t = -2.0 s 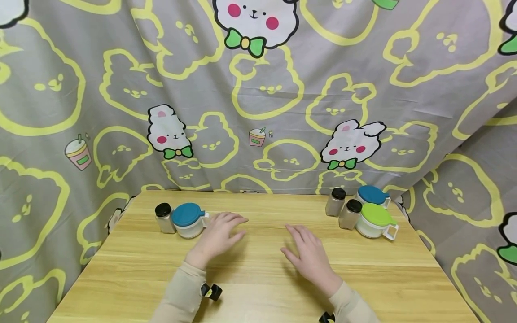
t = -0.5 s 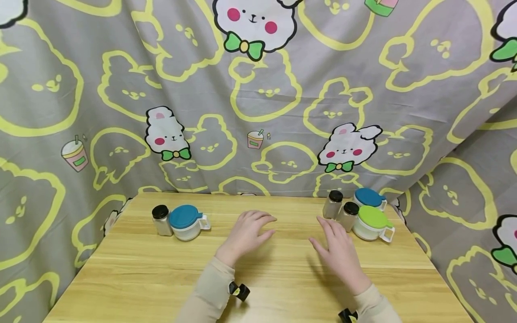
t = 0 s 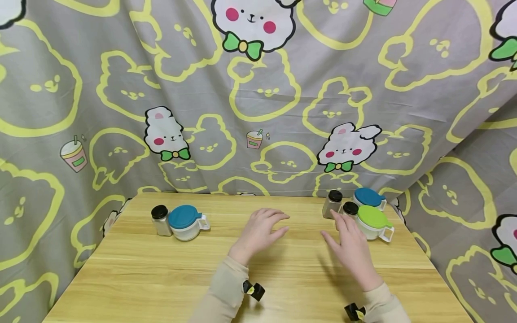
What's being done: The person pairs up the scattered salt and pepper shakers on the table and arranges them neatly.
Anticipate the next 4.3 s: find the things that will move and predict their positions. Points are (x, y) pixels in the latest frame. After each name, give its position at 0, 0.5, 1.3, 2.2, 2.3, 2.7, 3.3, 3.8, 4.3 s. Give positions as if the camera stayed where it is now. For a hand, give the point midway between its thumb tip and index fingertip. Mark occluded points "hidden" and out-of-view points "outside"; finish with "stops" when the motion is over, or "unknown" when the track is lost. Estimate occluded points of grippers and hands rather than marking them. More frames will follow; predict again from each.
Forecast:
left hand: (290, 223) (300, 224) (313, 222) (327, 218) (328, 217) (335, 216) (342, 215) (342, 219) (346, 216)
right hand: (329, 223) (341, 218) (359, 214) (383, 214) (385, 215) (389, 220) (388, 226) (386, 225) (383, 225)

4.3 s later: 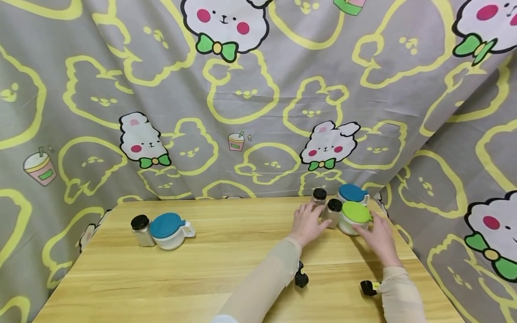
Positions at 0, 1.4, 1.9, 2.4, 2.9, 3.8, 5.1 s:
glass shaker with black cap: (332, 213) (334, 215) (333, 215) (331, 216) (329, 216) (326, 216) (321, 217)
right hand: (365, 220) (364, 219) (363, 218) (362, 216) (362, 218) (359, 215) (355, 216)

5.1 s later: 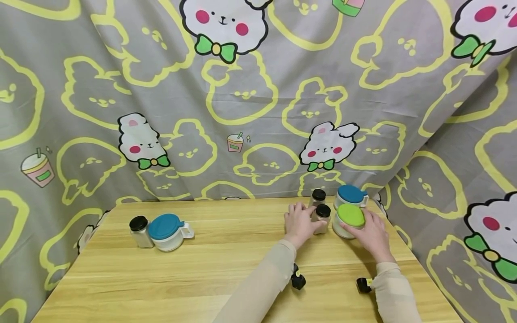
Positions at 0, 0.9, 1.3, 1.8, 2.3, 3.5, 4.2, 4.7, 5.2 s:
glass shaker with black cap: (321, 218) (312, 220) (308, 219) (304, 220) (301, 220) (288, 222) (280, 222) (275, 221) (270, 221)
white seasoning pot with green lid: (349, 221) (343, 225) (341, 225) (336, 225) (332, 226) (317, 227) (306, 226) (302, 226) (298, 225)
left hand: (324, 216) (314, 217) (310, 216) (305, 217) (301, 217) (288, 219) (280, 219) (274, 217) (270, 218)
right hand: (355, 217) (349, 221) (346, 221) (342, 223) (338, 223) (321, 223) (310, 222) unknown

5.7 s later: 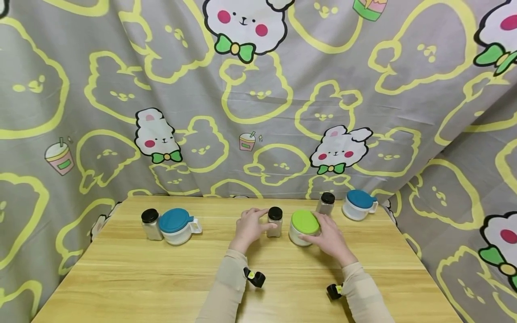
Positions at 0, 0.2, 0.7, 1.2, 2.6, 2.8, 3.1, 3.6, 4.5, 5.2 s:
glass shaker with black cap: (275, 222) (273, 221) (269, 221) (266, 221) (263, 220) (263, 221) (262, 221) (257, 221) (246, 221) (242, 220)
white seasoning pot with green lid: (304, 227) (302, 228) (297, 227) (293, 228) (286, 227) (285, 227) (283, 227) (278, 226) (267, 226) (263, 225)
left hand: (274, 217) (272, 218) (268, 218) (265, 217) (261, 218) (261, 218) (260, 217) (255, 218) (243, 218) (238, 217)
right hand: (307, 225) (305, 224) (300, 224) (296, 224) (289, 224) (288, 224) (286, 224) (280, 223) (269, 222) unknown

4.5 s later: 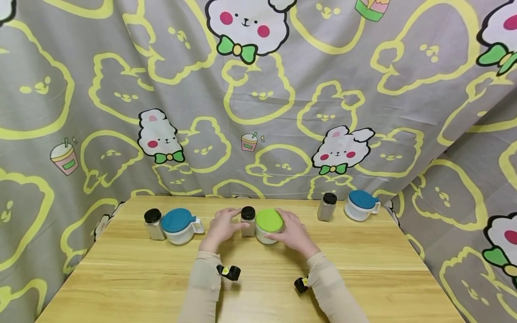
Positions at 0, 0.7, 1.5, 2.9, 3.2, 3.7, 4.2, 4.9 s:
glass shaker with black cap: (248, 221) (244, 220) hidden (238, 220) stops
white seasoning pot with green lid: (269, 226) (266, 225) (262, 224) (258, 223) stops

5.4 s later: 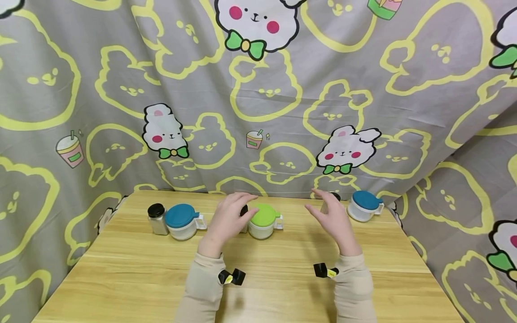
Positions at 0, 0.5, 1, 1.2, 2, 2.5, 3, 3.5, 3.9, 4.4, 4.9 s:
left hand: (259, 205) (278, 213) (292, 217) (297, 218) (313, 222) (319, 218) (327, 212) (330, 208) (335, 205) (338, 202) (337, 199)
right hand: (310, 199) (328, 198) (349, 197) (357, 198) (368, 198) (374, 199) (375, 201) (376, 203) (372, 201) (368, 200) (368, 199)

